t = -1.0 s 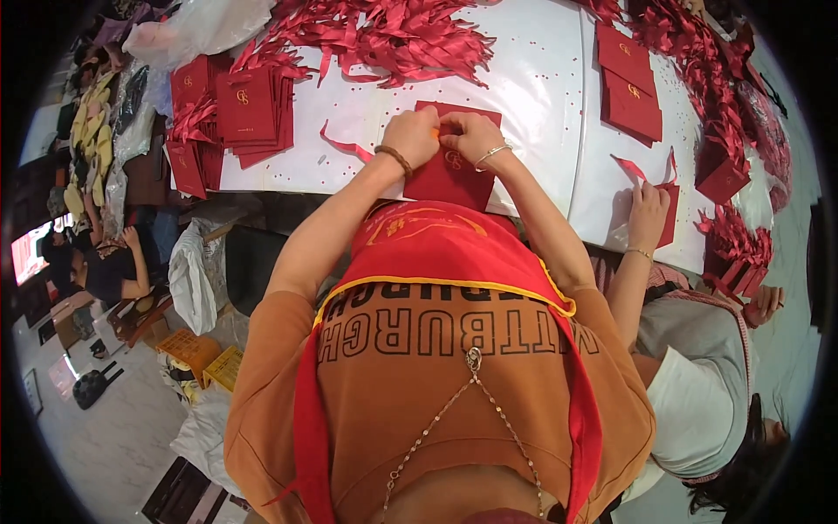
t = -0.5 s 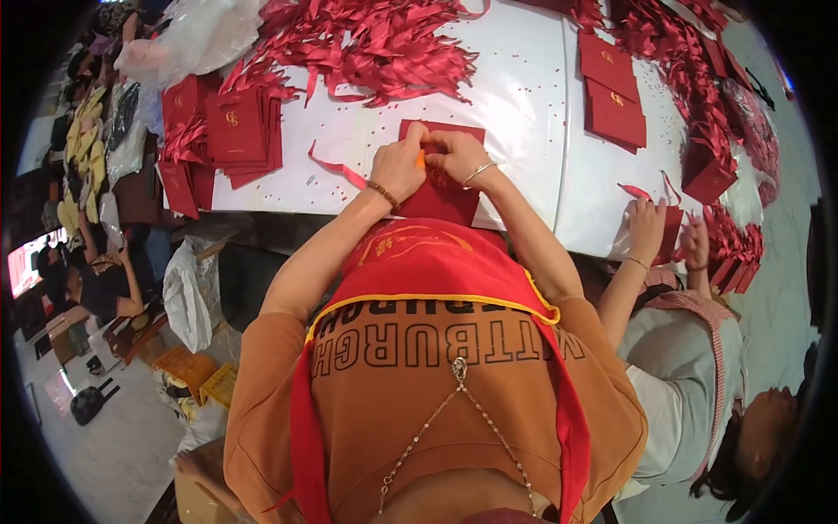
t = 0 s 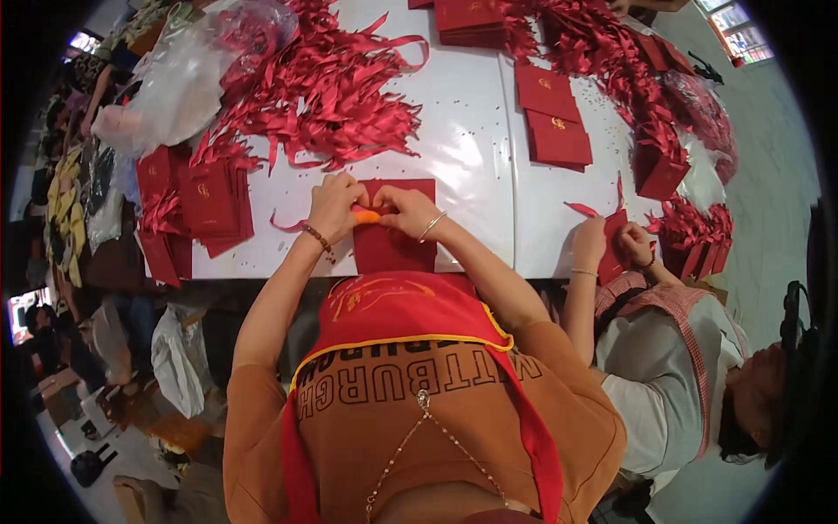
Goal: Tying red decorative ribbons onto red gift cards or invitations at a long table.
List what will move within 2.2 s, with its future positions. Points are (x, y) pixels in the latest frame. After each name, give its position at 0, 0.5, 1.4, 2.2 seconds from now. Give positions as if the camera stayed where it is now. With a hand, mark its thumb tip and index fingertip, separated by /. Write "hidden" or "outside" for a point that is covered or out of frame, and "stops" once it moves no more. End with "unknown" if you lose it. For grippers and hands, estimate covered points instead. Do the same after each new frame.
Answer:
red satin ribbon: (293, 227) (358, 227) (365, 219) (325, 229)
orange-handled hook tool: (367, 216) (365, 198) (360, 192) (266, 250)
left hand: (373, 216)/(361, 205) (371, 207)/(380, 213) (372, 195)/(368, 181) (267, 243)/(263, 236)
right hand: (380, 222)/(379, 207) (380, 225)/(381, 207) (385, 215)/(381, 201) (390, 207)/(388, 190)

